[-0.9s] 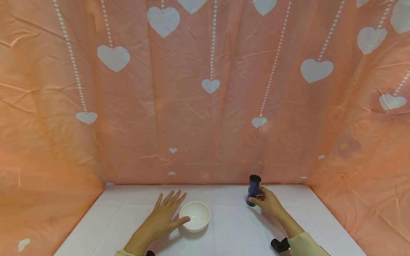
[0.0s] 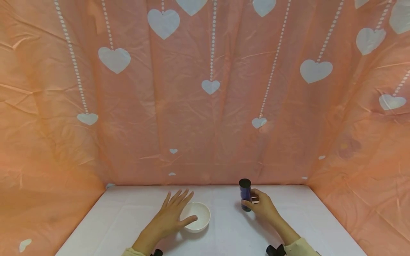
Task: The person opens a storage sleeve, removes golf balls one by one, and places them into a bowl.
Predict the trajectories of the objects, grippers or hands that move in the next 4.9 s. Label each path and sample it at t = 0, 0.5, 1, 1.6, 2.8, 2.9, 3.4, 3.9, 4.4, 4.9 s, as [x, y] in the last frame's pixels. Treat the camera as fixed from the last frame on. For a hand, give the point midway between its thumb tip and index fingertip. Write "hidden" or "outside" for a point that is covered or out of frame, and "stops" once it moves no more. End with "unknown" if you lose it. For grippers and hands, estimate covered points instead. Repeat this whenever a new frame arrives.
clear plastic golf ball sleeve: [246, 196] [238, 196] [234, 199] [229, 204] [225, 211] stops
black sleeve cap: [245, 183] [236, 184] [229, 188] [220, 195] [208, 203] [207, 202] [206, 204] stops
purple golf ball: [245, 191] [237, 191] [232, 195] [224, 200] [215, 206] [213, 206] [212, 207] stops
purple golf ball: [246, 197] [239, 198] [235, 201] [231, 205] [225, 211] stops
purple golf ball: [247, 203] [240, 203] [238, 206] [237, 210] [236, 217] stops
left hand: [192, 205] [194, 204] [200, 199] [206, 197] [208, 205] stops
right hand: [242, 198] [234, 198] [229, 201] [225, 206] [221, 215] stops

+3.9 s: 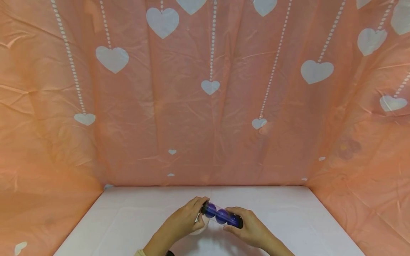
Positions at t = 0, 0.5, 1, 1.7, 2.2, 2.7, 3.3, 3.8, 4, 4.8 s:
black sleeve cap: [204, 208] [205, 207] [205, 207] [204, 207] [204, 207] [204, 208] [202, 213] [201, 216] [201, 218] [202, 214]
purple golf ball: [210, 210] [210, 209] [210, 210] [209, 211] [209, 210] [211, 211] [209, 215] [208, 218] [208, 220] [209, 216]
left hand: [202, 207] [202, 206] [204, 206] [202, 209] [201, 208] [204, 209] [202, 214] [202, 218] [202, 221] [204, 216]

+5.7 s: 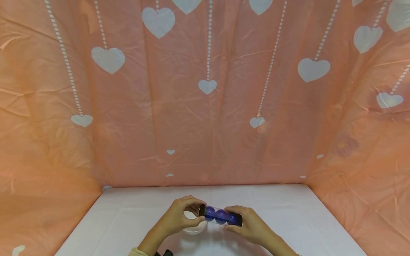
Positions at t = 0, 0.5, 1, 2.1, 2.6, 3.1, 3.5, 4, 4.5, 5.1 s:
black sleeve cap: [202, 210] [203, 211] [205, 210] [204, 210] [203, 211] [203, 210] [201, 208] [194, 206] [184, 208] [171, 209]
left hand: [204, 213] [204, 213] [205, 212] [204, 212] [203, 213] [202, 212] [200, 208] [193, 206] [184, 207] [171, 209]

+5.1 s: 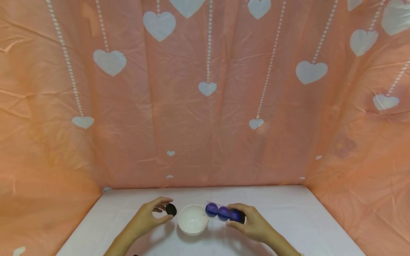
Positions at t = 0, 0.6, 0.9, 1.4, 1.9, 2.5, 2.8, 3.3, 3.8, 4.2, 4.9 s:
black sleeve cap: [171, 210] [167, 216] [166, 220] [165, 221] stops
left hand: [171, 210] [166, 217] [165, 221] [164, 223] [162, 225] [168, 216] [179, 211] [196, 208] [202, 213] stops

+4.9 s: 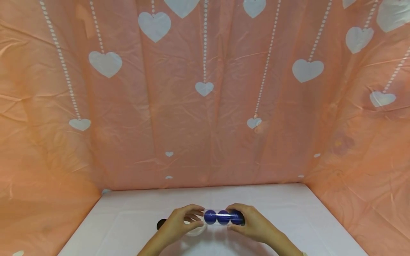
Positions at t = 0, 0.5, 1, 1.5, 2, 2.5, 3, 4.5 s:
purple golf ball: [210, 217] [211, 217] [206, 217] [204, 217] [199, 214] [192, 214] [194, 220] [189, 224]
left hand: [203, 216] [203, 217] [203, 217] [202, 218] [198, 215] [192, 215] [193, 222] [203, 217]

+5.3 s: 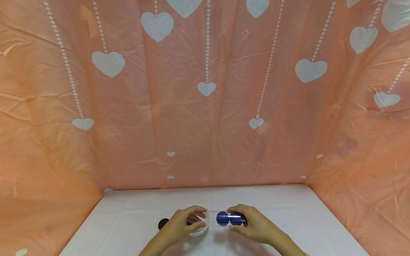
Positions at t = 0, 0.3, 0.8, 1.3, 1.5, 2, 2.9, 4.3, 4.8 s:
purple golf ball: [222, 218] [215, 218] [207, 219] [206, 219] [205, 218] [201, 215] [201, 219] [201, 225] [201, 225]
purple golf ball: [236, 218] [229, 218] [220, 219] stops

